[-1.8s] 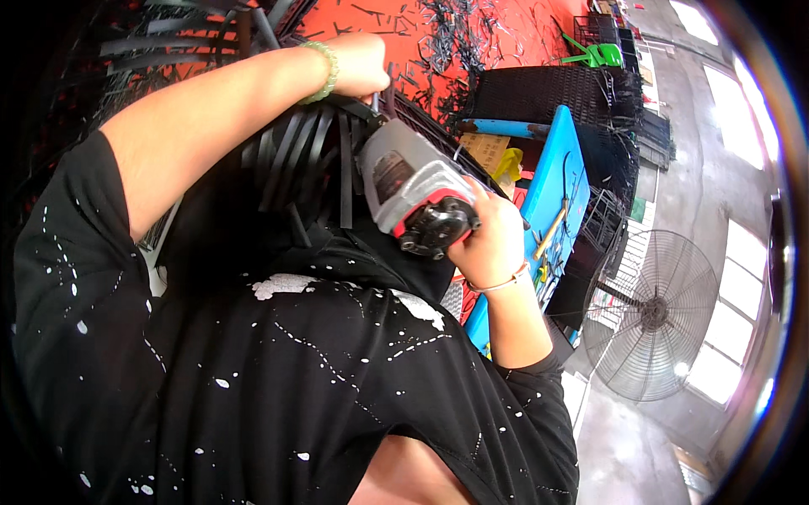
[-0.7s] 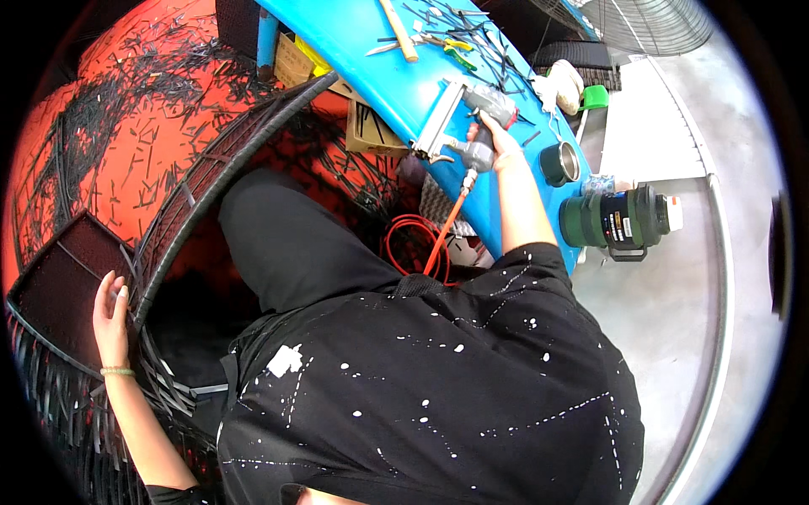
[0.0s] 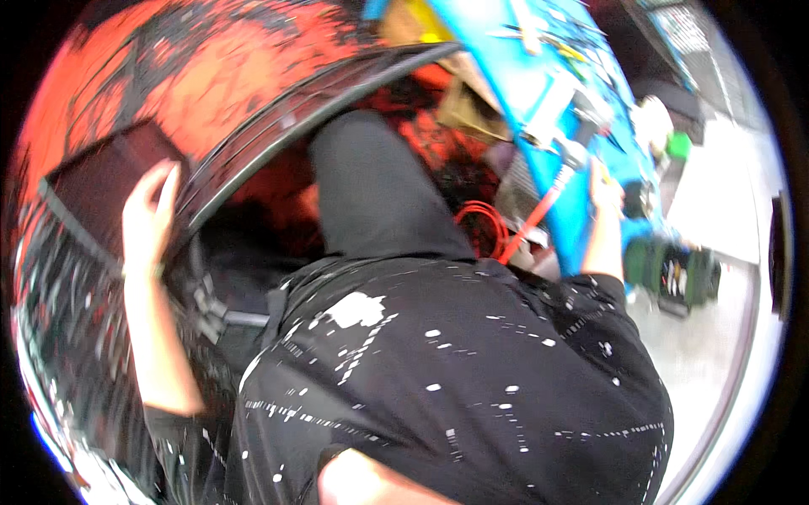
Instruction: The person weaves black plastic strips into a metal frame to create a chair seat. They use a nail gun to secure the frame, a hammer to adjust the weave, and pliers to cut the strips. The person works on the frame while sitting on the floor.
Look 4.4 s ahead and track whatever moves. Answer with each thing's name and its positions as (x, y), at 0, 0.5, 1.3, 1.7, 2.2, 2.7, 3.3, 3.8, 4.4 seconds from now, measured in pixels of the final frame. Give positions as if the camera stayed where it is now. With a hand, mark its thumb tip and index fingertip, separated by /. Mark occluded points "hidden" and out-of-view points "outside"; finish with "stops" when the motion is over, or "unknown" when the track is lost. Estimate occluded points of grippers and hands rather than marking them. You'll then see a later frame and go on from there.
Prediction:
yellow-handled cutting pliers: (602, 177) (604, 171) (352, 66) (328, 97) (318, 108) (312, 111) (302, 98) (244, 161) (240, 170)
bunch of black plastic strip ends: hidden hidden (277, 119) (275, 121) (276, 119) (264, 111) (214, 140) (178, 167) (177, 166)
left hand: (172, 178)/(169, 169) (276, 90)/(267, 113) (277, 115)/(276, 129) (275, 117)/(277, 132) (278, 117)/(276, 133) (254, 104)/(265, 110) (190, 157)/(204, 171) (179, 170)/(198, 169) (180, 171)/(197, 170)
right hand: (590, 158)/(605, 175) (601, 160)/(614, 175) (381, 91)/(369, 49) (349, 107)/(354, 81) (331, 121)/(343, 95) (327, 126)/(351, 92) (325, 120)/(316, 78) (249, 190)/(267, 138) (245, 190)/(273, 142)

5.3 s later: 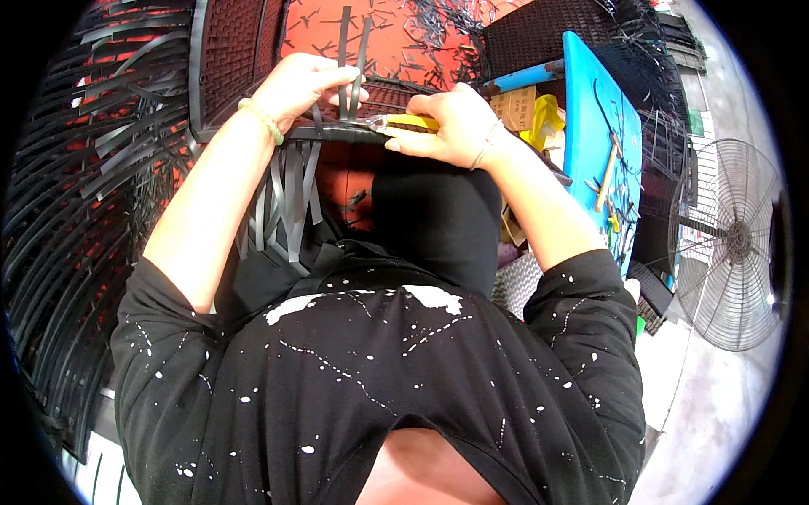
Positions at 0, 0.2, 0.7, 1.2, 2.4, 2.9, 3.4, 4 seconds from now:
yellow-handled cutting pliers: (397, 125) (409, 115) (509, 190) (625, 194) hidden hidden hidden (441, 147)
woven black chair frame: (348, 104) (348, 104) (348, 104) (348, 104) (310, 106) (340, 103) (354, 107) (334, 113)
bunch of black plastic strip ends: (351, 66) (330, 63) (468, 157) (627, 196) hidden hidden hidden hidden
left hand: (356, 71)/(359, 84) (338, 52)/(346, 64) (453, 166)/(440, 184) (431, 198)/(434, 189) (287, 136)/(279, 118) (330, 134)/(322, 112) (315, 128)/(320, 103) (313, 122)/(328, 114)
right hand: (393, 149)/(416, 123) (412, 138)/(434, 115) (536, 226)/(468, 160) (644, 205)/(610, 172) (595, 304)/(587, 321) (583, 304)/(585, 318) (581, 318)/(576, 348) (445, 179)/(471, 135)

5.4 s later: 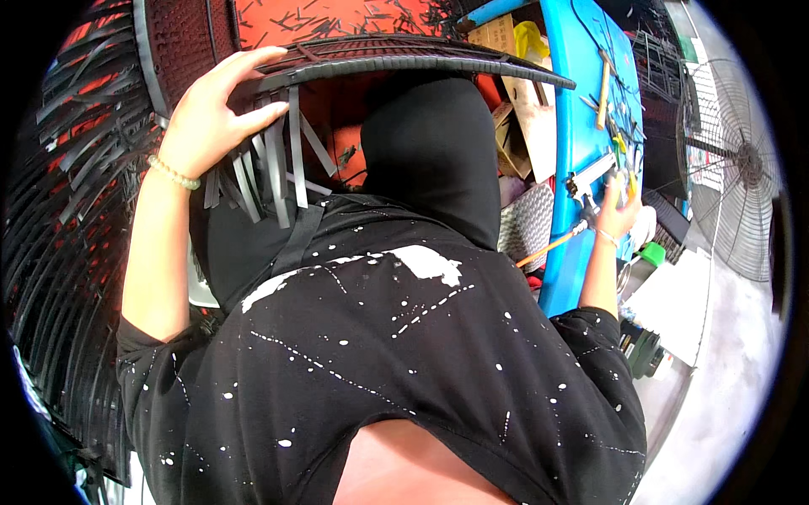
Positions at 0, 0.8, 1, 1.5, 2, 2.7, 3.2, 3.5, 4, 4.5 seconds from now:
yellow-handled cutting pliers: (624, 184) hidden hidden hidden hidden hidden (621, 236) (621, 236) (621, 236) hidden
woven black chair frame: (297, 61) (288, 58) (299, 50) (310, 56) (309, 57) (295, 46) (281, 50) (286, 50) stops
black plastic weaving strip: hidden hidden hidden hidden hidden (316, 117) (336, 22) (350, 41) (304, 25) (330, 51)
left hand: (274, 107)/(284, 56) (267, 96)/(265, 73) (270, 93)/(265, 77) (299, 92)/(297, 73) (302, 95)/(298, 70) (323, 85)/(333, 66) (339, 29)/(344, 79) (361, 51)/(353, 116) (322, 7)/(328, 36) (315, 89)/(293, 62)
right hand: (610, 182)/(631, 182) (525, 103)/(550, 77) (477, 80)/(491, 62) (504, 103)/(518, 91) (482, 94)/(503, 64) (330, 94)/(345, 68) (339, 88)/(348, 74) (343, 73)/(347, 72) (329, 92)/(341, 53) (341, 24)/(333, 15)

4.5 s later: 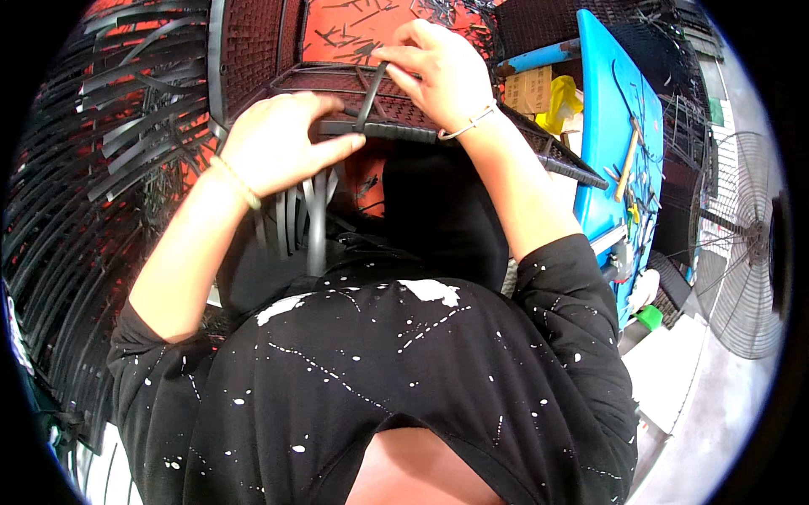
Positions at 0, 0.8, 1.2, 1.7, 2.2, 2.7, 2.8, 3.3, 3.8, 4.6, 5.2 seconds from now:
woven black chair frame: (331, 88) (316, 87) (318, 88) (315, 91) (328, 93) (326, 94) (324, 93) (322, 95) (327, 90) (372, 102) (372, 102)
black plastic weaving strip: (372, 96) (369, 102) (361, 103) (368, 115) (353, 150) (349, 133) (349, 133) (349, 145) (352, 133) (340, 101) (338, 101)
left hand: (352, 136)/(333, 100) (348, 148)/(332, 114) (348, 146)/(331, 112) (347, 144)/(334, 106) (356, 171)/(345, 166) (331, 156)/(342, 138) (331, 152)/(341, 135) (349, 170)/(347, 158) (346, 153)/(344, 143) (355, 86)/(325, 103) (355, 85)/(322, 103)
right hand: (387, 69)/(381, 58) (353, 95)/(360, 94) (349, 107)/(354, 104) (382, 130)/(370, 125) (366, 141)/(350, 116) (359, 137)/(352, 113) (358, 136)/(354, 115) (356, 134)/(357, 115) (356, 133)/(358, 117) (432, 166)/(448, 127) (612, 267)/(595, 276)

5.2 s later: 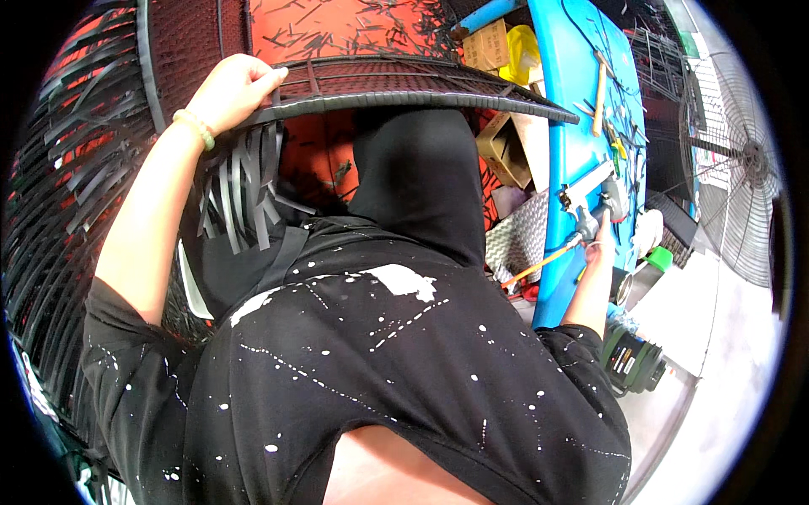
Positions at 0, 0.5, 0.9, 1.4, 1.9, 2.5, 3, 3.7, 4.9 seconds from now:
grey pneumatic nail gun: (597, 199) (603, 197) (605, 136) (340, 167) (330, 167) (480, 99) (594, 201) (593, 185) (593, 185)
yellow-handled cutting pliers: (587, 274) (587, 274) (587, 274) (587, 274) (587, 274) hidden hidden (595, 264) (278, 110)
black plastic weaving strip: (277, 93) (288, 90) (294, 92) (306, 90) (304, 91) (296, 92) (266, 91) hidden (275, 87)
left hand: (288, 74)/(263, 99) (294, 68)/(269, 92) (297, 66)/(274, 92) (298, 67)/(280, 87) (296, 64)/(278, 85) (297, 68)/(276, 93) (261, 48)/(266, 76) (212, 44)/(240, 67) (266, 30)/(281, 82)
right hand: (607, 210)/(592, 223) (621, 198)/(610, 196) (584, 170)/(595, 145) (436, 194)/(395, 125) (431, 192)/(389, 122) (485, 172)/(490, 138) (604, 202)/(592, 188) (592, 252)/(596, 279) (345, 119)/(354, 69)

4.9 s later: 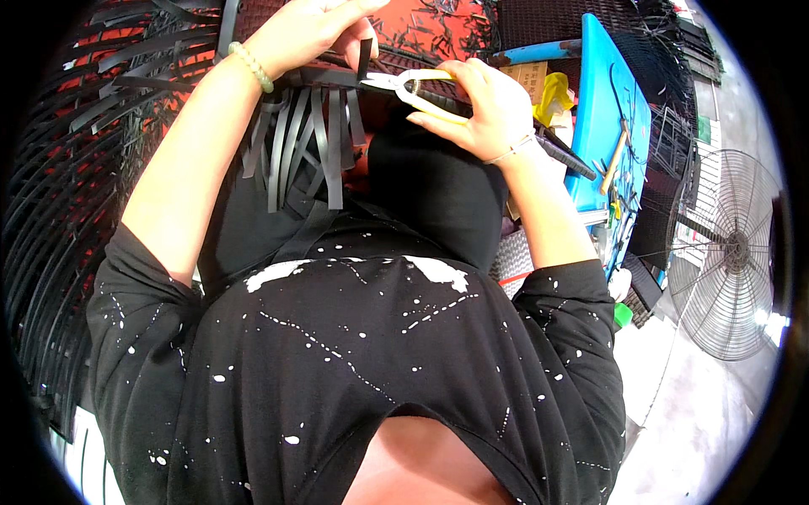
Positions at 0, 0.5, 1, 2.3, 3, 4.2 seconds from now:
yellow-handled cutting pliers: (417, 91) (472, 82) (597, 276) (606, 290) (606, 290) hidden
woven black chair frame: (341, 66) (341, 66) (372, 61) (320, 52) (291, 49) (332, 49)
black plastic weaving strip: (355, 120) (355, 120) (355, 120) (442, 40) (455, 25) (371, 59)
left hand: outside/(368, 55) outside (347, 114)/(333, 109) (433, 54)/(418, 104) (450, 30)/(438, 80) (341, 111)/(336, 62)
right hand: (418, 116)/(444, 72) (451, 103)/(480, 80) (594, 263)/(599, 271) (388, 108)/(395, 90) (375, 102)/(394, 68) (375, 45)/(372, 35)

